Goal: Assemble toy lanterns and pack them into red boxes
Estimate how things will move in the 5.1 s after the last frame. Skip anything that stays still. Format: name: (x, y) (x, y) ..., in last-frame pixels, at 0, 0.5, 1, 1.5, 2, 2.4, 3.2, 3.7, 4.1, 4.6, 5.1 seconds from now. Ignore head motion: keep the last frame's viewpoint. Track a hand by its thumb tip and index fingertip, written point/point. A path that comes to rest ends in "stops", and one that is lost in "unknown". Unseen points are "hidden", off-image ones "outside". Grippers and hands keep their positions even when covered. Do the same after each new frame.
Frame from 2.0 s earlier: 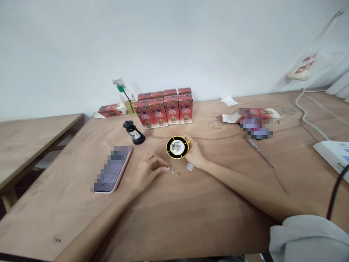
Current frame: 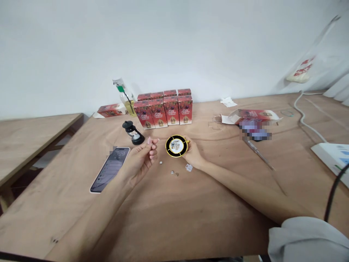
silver button battery: (161, 162) (161, 162) (161, 162) (161, 162) (161, 162) (161, 162) (157, 149) (153, 138) (173, 138) (178, 140) hidden
silver button battery: (154, 141) (157, 145) (159, 149) (175, 142) hidden hidden hidden hidden hidden hidden hidden
left hand: (154, 141)/(156, 142) (157, 156)/(158, 159) (155, 149)/(157, 147) (173, 139)/(174, 141) (165, 138)/(165, 135) (163, 163)/(159, 162) (161, 157)/(163, 158) (155, 135)/(153, 141) (173, 138)/(169, 139) (174, 139)/(176, 140) (174, 153)/(178, 140)

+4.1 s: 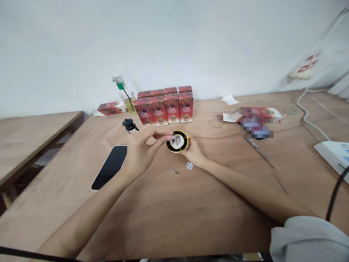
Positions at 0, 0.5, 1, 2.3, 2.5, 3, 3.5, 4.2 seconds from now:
gold toy lantern: (178, 142) (179, 141) (179, 143) (169, 161) (154, 156) (163, 151) (165, 150) (166, 150)
white battery cover: (190, 165) (190, 165) (190, 165) (190, 165) (190, 165) (185, 166) (184, 164) (184, 162)
left hand: (173, 136)/(170, 137) (175, 137)/(177, 138) (174, 151)/(179, 138) (181, 168)/(175, 147) (167, 155)/(160, 141) (169, 152)/(162, 141) stops
right hand: (172, 150)/(177, 140) (172, 151)/(178, 140) (172, 150)/(177, 141) (168, 164)/(169, 152) (175, 158)/(175, 142) (185, 169)/(188, 166) (185, 163)/(190, 163) (185, 161)/(189, 160)

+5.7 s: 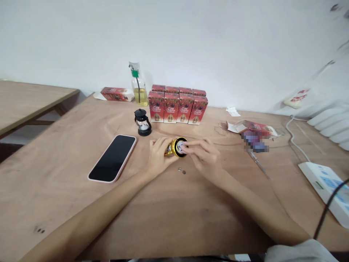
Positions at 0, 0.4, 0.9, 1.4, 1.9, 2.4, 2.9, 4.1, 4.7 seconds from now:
gold toy lantern: (175, 148) (177, 154) (179, 153) (180, 151) (181, 150) (167, 137) (171, 140) (172, 141) (173, 142)
white battery cover: (181, 147) (187, 154) hidden hidden hidden (173, 134) (177, 139) (178, 140) (181, 142)
small white plastic tab: (191, 150) (191, 150) (191, 150) (191, 150) (191, 150) (191, 150) (190, 151) (190, 209) (187, 253)
small white plastic tab: (194, 153) (194, 153) (194, 153) (194, 153) (194, 153) (194, 153) hidden (194, 212) (190, 258)
left hand: (182, 152)/(177, 141) (184, 160)/(177, 143) (185, 159)/(175, 135) (183, 160)/(179, 139) (183, 158)/(179, 140) (173, 144)/(164, 133) (172, 147)/(167, 134) (173, 148)/(169, 135) (175, 148)/(170, 135)
right hand: (188, 149)/(181, 151) (185, 159)/(185, 143) (191, 156)/(186, 147) (191, 154)/(187, 144) (192, 151)/(185, 146) (196, 144)/(200, 143) (188, 151)/(192, 152) (196, 259)/(194, 213) (196, 261)/(191, 258)

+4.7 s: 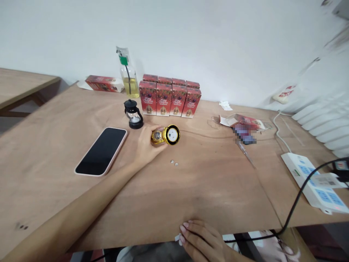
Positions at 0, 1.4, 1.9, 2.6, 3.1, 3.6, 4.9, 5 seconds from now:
gold toy lantern: (165, 135) (167, 139) (167, 139) (168, 142) (161, 132) (158, 129) (152, 131) (150, 131)
white battery cover: (173, 135) (175, 139) (175, 138) (177, 142) (167, 129) (162, 126) (153, 129) (150, 129)
small white plastic tab: (177, 238) (176, 239) (176, 239) (176, 239) (176, 239) (179, 240) (183, 154) (183, 154)
small white plastic tab: (181, 242) (175, 134) (176, 135) (178, 139) hidden hidden hidden hidden
left hand: (167, 141)/(162, 127) (169, 145)/(166, 131) (169, 145)/(165, 131) (171, 148)/(167, 132) (165, 139)/(157, 126) (164, 136)/(153, 124) (160, 135)/(152, 125) (161, 135)/(151, 125)
right hand: (185, 245)/(181, 242) (185, 136)/(176, 137) (181, 137)/(174, 137) (177, 141)/(180, 140) (182, 182)/(179, 169) (190, 243)/(179, 233) (198, 148)/(198, 141) (199, 147)/(204, 147)

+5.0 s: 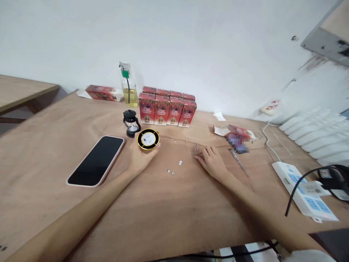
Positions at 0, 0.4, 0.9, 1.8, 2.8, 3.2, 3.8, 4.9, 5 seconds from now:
gold toy lantern: (148, 140) (148, 138) (153, 141) (155, 141) (158, 144) (162, 144) (168, 143) (172, 142) (172, 142)
white battery cover: (148, 138) (140, 133) hidden hidden hidden hidden hidden hidden hidden
wire lantern handle: (192, 148) (193, 148) (191, 142) (178, 143) (177, 144) (182, 144) hidden (192, 148) (192, 148)
red cardboard box: (102, 93) (102, 93) (102, 93) (102, 93) (102, 93) (102, 93) (102, 93) (88, 94) (87, 90)
left hand: (159, 144)/(150, 135) (156, 139)/(151, 134) (153, 137)/(148, 133) (152, 139)/(154, 135) (154, 142)/(157, 137) (161, 147)/(155, 138) (169, 155)/(161, 146) (106, 100)/(101, 91) (105, 98)/(95, 86)
right hand: (196, 156)/(200, 156) (202, 152)/(205, 155) (194, 137)/(195, 132) (183, 140)/(180, 140) (182, 142)/(179, 146) (184, 142)/(181, 141) (171, 147)/(166, 154) unknown

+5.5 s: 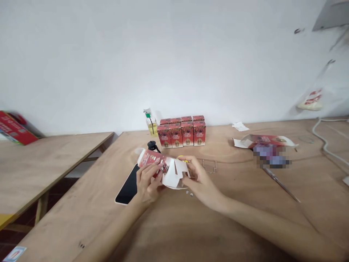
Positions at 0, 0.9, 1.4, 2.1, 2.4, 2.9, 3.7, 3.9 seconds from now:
gold toy lantern: (184, 162) (184, 162) (184, 162) (184, 162) (184, 162) (184, 162) (192, 146) (180, 153)
red cardboard box: (161, 168) (172, 176) (169, 174) (169, 183) (170, 186) (158, 177) (165, 164) hidden
left hand: (170, 180)/(163, 176) (180, 188)/(177, 166) (172, 179)/(168, 161) (175, 188)/(173, 175) (180, 197)/(173, 178) (150, 182)/(143, 158) (173, 174)/(157, 158) unknown
right hand: (181, 179)/(178, 162) (181, 171)/(178, 174) (181, 175)/(178, 164) (176, 189)/(182, 174) (175, 191)/(177, 170) (169, 210)/(165, 206) (189, 154)/(193, 134) (185, 146)/(188, 123)

